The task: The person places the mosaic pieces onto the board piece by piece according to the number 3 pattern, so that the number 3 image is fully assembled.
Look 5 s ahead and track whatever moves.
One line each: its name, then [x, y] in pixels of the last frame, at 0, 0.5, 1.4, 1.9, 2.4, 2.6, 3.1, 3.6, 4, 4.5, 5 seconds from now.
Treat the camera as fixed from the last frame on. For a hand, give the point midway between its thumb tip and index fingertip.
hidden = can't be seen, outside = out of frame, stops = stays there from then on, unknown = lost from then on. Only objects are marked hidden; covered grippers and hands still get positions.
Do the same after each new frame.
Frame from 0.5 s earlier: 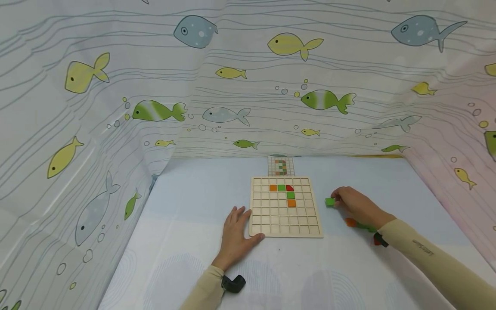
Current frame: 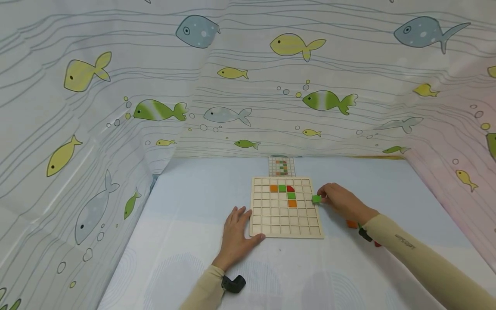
green square mosaic tile: [316, 199] [304, 198] [288, 202] [283, 203] stops
right hand: [317, 199] [305, 199] [287, 203] [283, 203] [282, 205] [281, 205] [281, 205] [281, 205] [281, 205] [291, 202] [332, 204]

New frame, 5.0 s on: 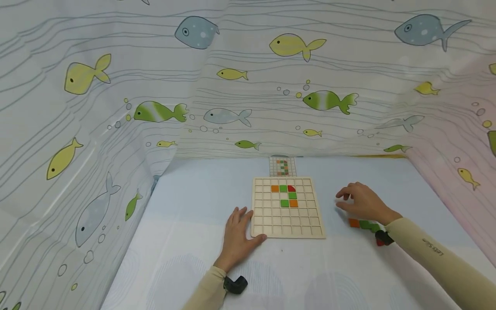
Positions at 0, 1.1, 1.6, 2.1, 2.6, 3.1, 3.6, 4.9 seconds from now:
green square mosaic tile: [364, 225] [364, 225] [364, 225] [364, 225] [361, 223] [352, 213] [335, 207] [308, 206]
right hand: [334, 204] [367, 228] [364, 227] [365, 230] [362, 226] [355, 217] [336, 210] [309, 208]

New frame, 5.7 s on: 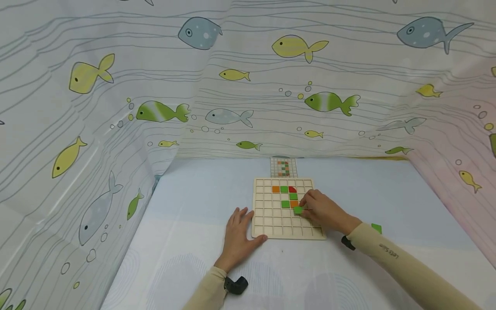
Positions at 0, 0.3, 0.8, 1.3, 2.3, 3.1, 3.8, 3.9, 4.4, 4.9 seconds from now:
right hand: [298, 212] [295, 213] [296, 214] [295, 215] [295, 216] [295, 216] [293, 214] [294, 214] [308, 212] [334, 214]

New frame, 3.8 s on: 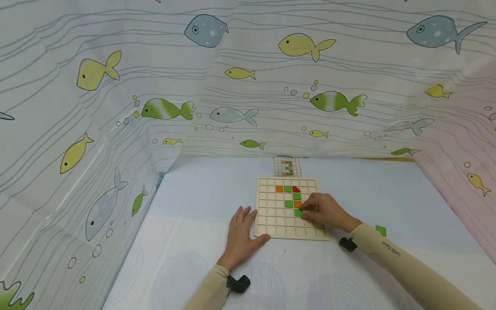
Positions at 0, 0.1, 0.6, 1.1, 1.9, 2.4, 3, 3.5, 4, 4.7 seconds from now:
right hand: [297, 214] [297, 214] [311, 212] [338, 215] [369, 230] [384, 242] [386, 249] [385, 249] stops

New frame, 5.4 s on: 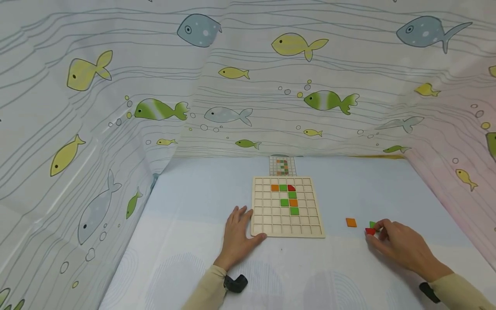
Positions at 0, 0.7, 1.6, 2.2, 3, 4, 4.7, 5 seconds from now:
red quarter-circle mosaic tile: [370, 232] [331, 216] [306, 213] [297, 217] stops
right hand: [370, 238] [331, 220] [304, 217] [295, 221] [293, 221] [293, 222] [319, 215] [338, 217]

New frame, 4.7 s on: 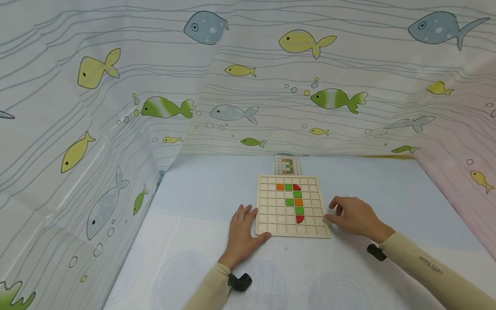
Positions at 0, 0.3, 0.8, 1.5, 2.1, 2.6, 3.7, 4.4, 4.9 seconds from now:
green square mosaic tile: [381, 228] [381, 228] [381, 228] [381, 228] [381, 226] [380, 226] [380, 228] [361, 223] [336, 219]
right hand: [325, 215] [344, 218] [374, 223] [389, 233] [380, 232] [381, 230] [381, 233] [362, 227] [337, 221]

